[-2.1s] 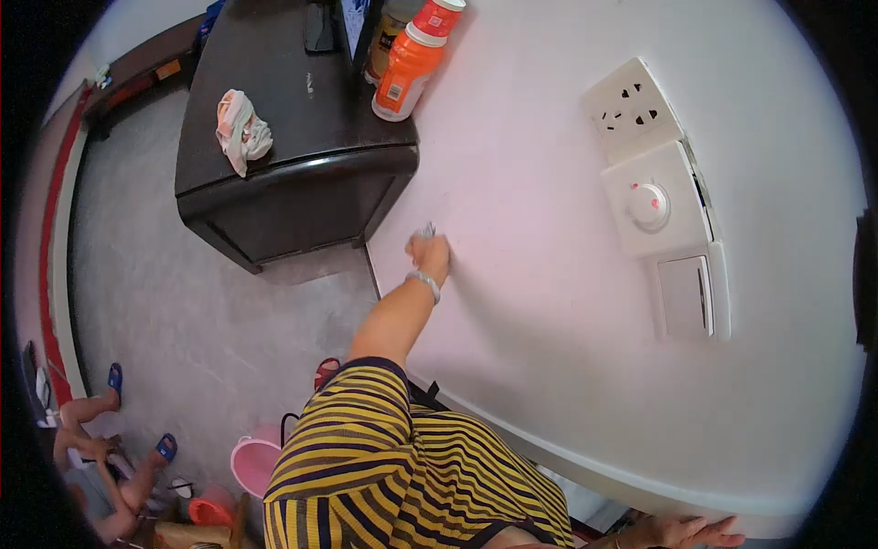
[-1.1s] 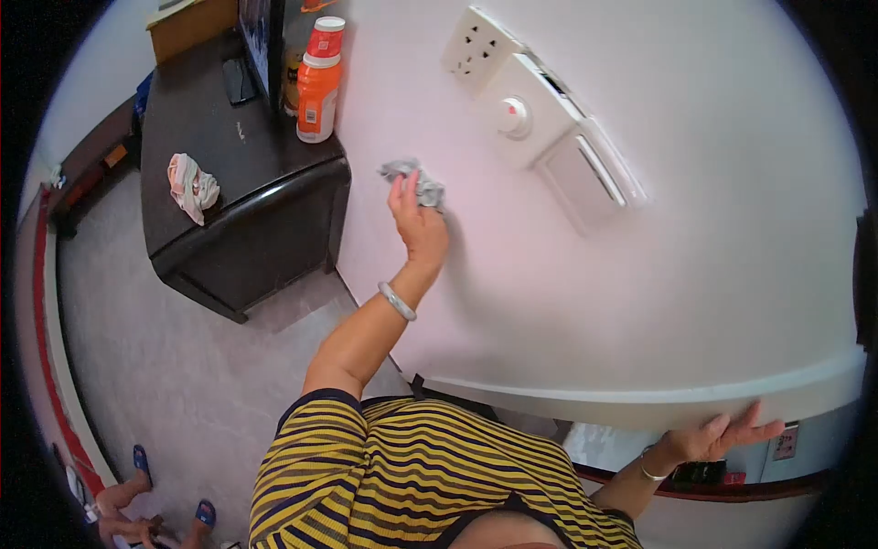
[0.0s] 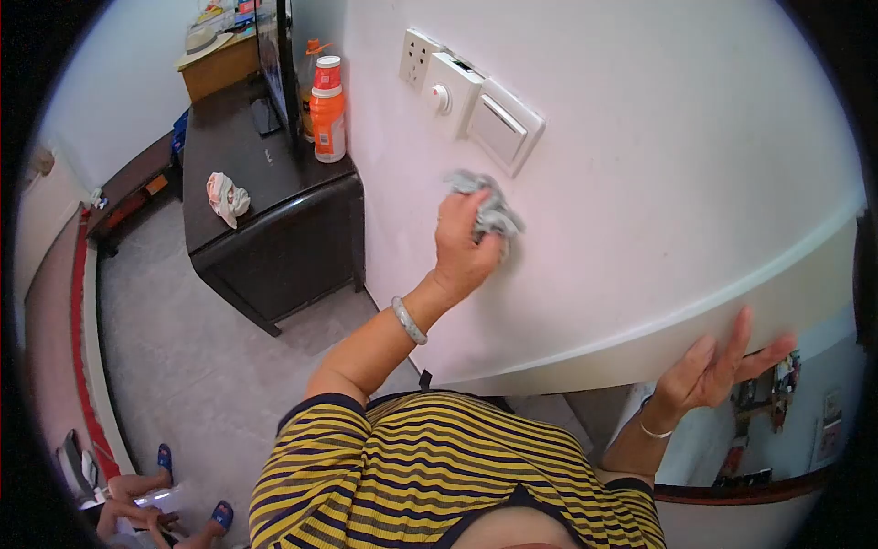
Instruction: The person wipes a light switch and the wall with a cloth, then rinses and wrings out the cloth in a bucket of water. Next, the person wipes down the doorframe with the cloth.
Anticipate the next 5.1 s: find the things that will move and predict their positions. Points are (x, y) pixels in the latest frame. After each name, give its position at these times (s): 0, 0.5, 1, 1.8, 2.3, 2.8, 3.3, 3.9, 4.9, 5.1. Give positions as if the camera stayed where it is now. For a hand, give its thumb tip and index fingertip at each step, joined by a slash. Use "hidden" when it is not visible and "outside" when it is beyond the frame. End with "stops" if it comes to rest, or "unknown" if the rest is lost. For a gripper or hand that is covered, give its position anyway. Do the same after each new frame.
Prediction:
light gray cleaning cloth: (490, 210) (474, 214) (502, 208) (493, 174) (524, 101) (534, 109) (668, 97) (636, 138) (685, 295) (679, 294)
left hand: (489, 229)/(491, 197) (467, 203)/(465, 186) (500, 239)/(495, 202) (501, 183)/(497, 153) (506, 114)/(516, 98) (513, 132)/(534, 112) (637, 115)/(656, 98) (614, 154)/(632, 143) (661, 299)/(693, 283) (648, 299)/(695, 289)
right hand: (716, 341)/(748, 303) (716, 340)/(745, 302) (718, 341)/(748, 303) (717, 345)/(746, 305) (718, 344)/(746, 306) (716, 345)/(746, 306) (713, 345)/(741, 307) (712, 346)/(740, 309) (704, 358)/(735, 320) (705, 359)/(738, 322)

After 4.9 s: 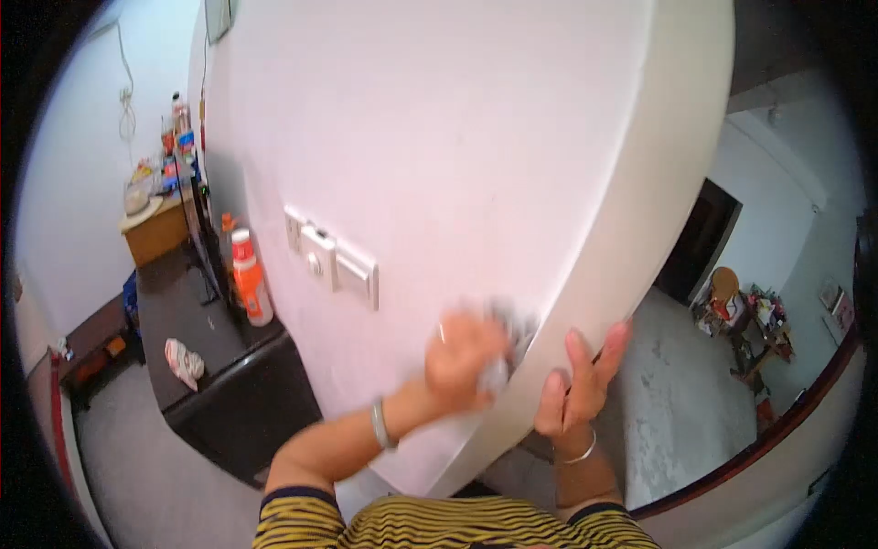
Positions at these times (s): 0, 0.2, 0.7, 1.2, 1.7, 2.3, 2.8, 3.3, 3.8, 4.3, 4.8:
light gray cleaning cloth: (508, 340) (504, 343) (559, 271) (498, 363) (437, 480) (400, 524) outside outside outside outside outside
left hand: (495, 352)/(503, 330) (486, 357)/(505, 333) (530, 272)/(550, 252) (487, 397)/(501, 369) (436, 494)/(439, 479) (404, 524)/(399, 511) outside outside outside outside outside
right hand: (558, 377)/(567, 335) (558, 378)/(567, 336) (562, 384)/(567, 341) (564, 384)/(576, 332) (560, 381)/(567, 330) (533, 372)/(539, 340) outside/(380, 545) outside outside outside outside

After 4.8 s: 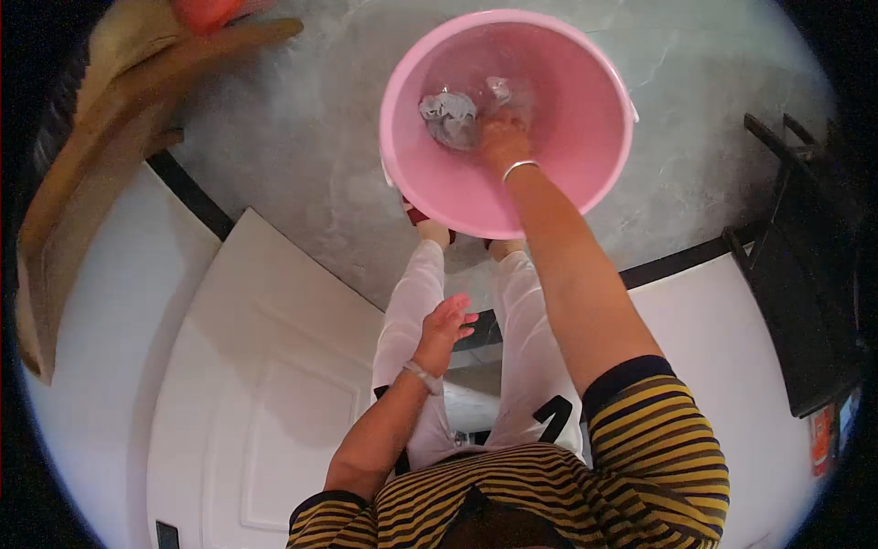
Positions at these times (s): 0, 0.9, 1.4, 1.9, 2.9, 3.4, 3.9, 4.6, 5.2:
light gray cleaning cloth: (462, 115) (474, 119) (484, 108) (492, 132) (548, 222) (559, 268) (608, 372) (590, 264) (574, 244)
left hand: (464, 310)/(465, 295) (472, 303)/(474, 289) (469, 299)/(472, 288) (468, 297)/(470, 279) (517, 177)/(528, 152) (511, 193)/(526, 166) (570, 301)/(567, 143) (596, 174)/(600, 177) (561, 199)/(543, 116)
right hand: (487, 135)/(486, 117) (502, 133)/(507, 124) (488, 145)/(493, 128) (504, 147)/(501, 136) (588, 188)/(574, 166) (573, 243)/(520, 221) (595, 334)/(534, 316) (513, 281)/(511, 268) (515, 279)/(502, 259)

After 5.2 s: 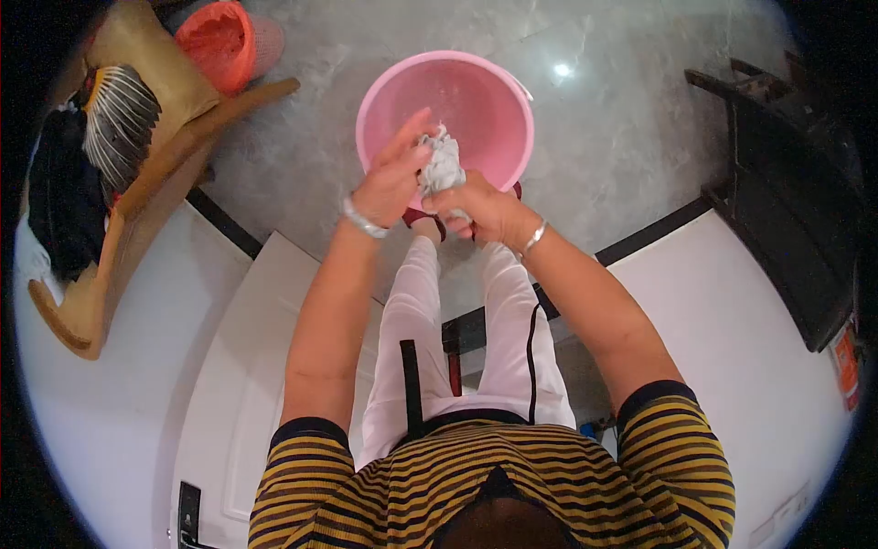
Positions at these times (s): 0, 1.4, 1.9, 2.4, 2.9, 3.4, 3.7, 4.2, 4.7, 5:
light gray cleaning cloth: (440, 166) (440, 190) (443, 243) (415, 470) outside outside outside outside outside outside
left hand: (431, 147)/(430, 112) (422, 151)/(429, 144) (440, 195)/(428, 185) (399, 496)/(403, 449) outside outside outside outside outside outside
right hand: (427, 202)/(425, 198) (421, 222)/(431, 219) (432, 293)/(451, 266) (442, 483)/(432, 447) outside (639, 547)/(643, 537) outside/(647, 544) (645, 548)/(644, 542) outside/(656, 545) outside

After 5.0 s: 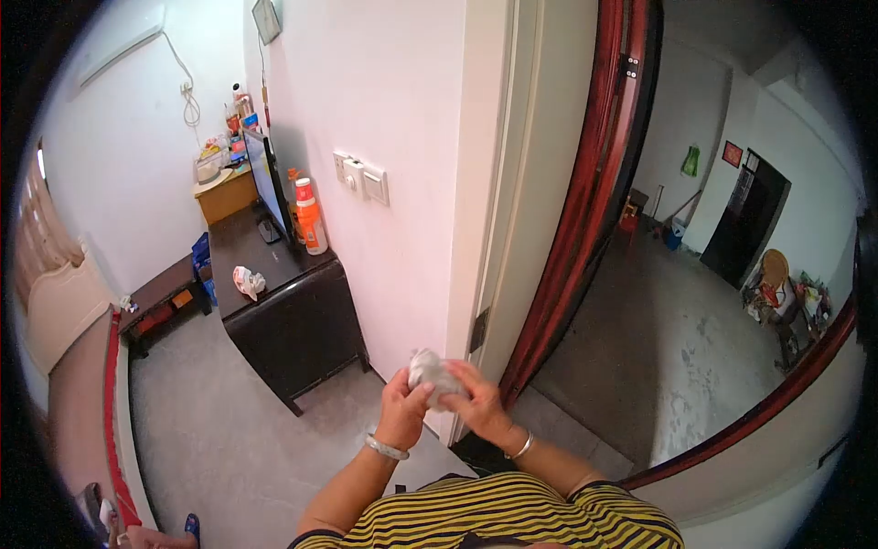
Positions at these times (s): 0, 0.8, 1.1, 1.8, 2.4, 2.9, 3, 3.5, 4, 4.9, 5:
light gray cleaning cloth: (434, 377) (505, 193) (485, 198) (441, 209) (446, 234) outside outside (529, 153) (592, 13) (556, 116) (555, 113)
left hand: (430, 385)/(429, 363) (382, 432)/(387, 425) (361, 441)/(364, 434) (343, 457)/(347, 451) (326, 464)/(328, 457) (400, 333)/(395, 300) (430, 285)/(420, 242) (512, 166)/(489, 112) (503, 164)/(495, 112) (531, 176)/(549, 132) (532, 175)/(550, 131)
right hand: (443, 398)/(447, 364) (497, 210)/(523, 172) outside (463, 210)/(453, 196) (468, 248)/(453, 226) outside outside (539, 158)/(551, 119) (577, 30)/(591, 8) (537, 172)/(555, 134) (535, 166)/(549, 130)

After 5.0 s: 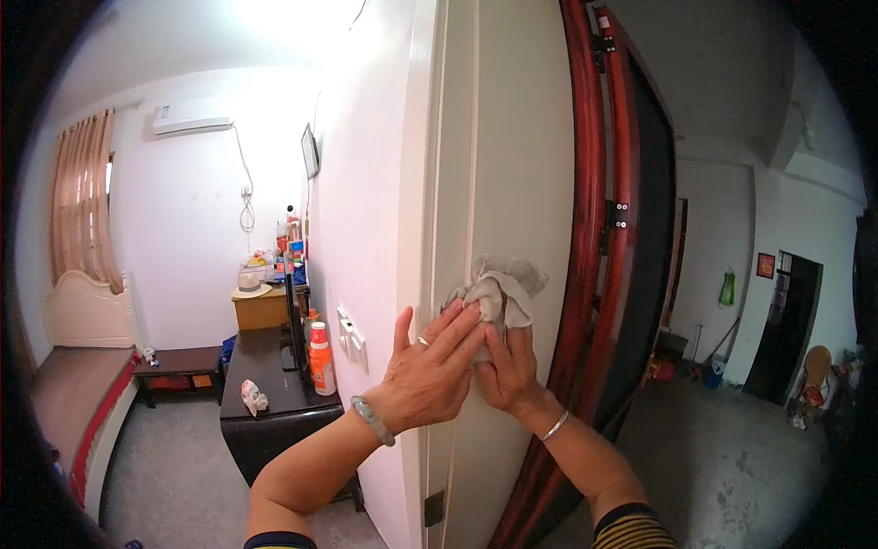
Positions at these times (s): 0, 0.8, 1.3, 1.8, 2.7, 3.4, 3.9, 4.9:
light gray cleaning cloth: (497, 298) (510, 38) (496, 235) (424, 26) (388, 91) (480, 14) (484, 79) (498, 17)
left hand: (461, 371)/(480, 323) (435, 309)/(429, 240) (436, 307)/(412, 234) (431, 305)/(405, 235) stops
right hand: (480, 357)/(488, 318) (501, 55)/(504, 34) (480, 282)/(482, 241) (433, 46)/(420, 26) (406, 100)/(406, 86) outside (446, 32)/(456, 17) outside

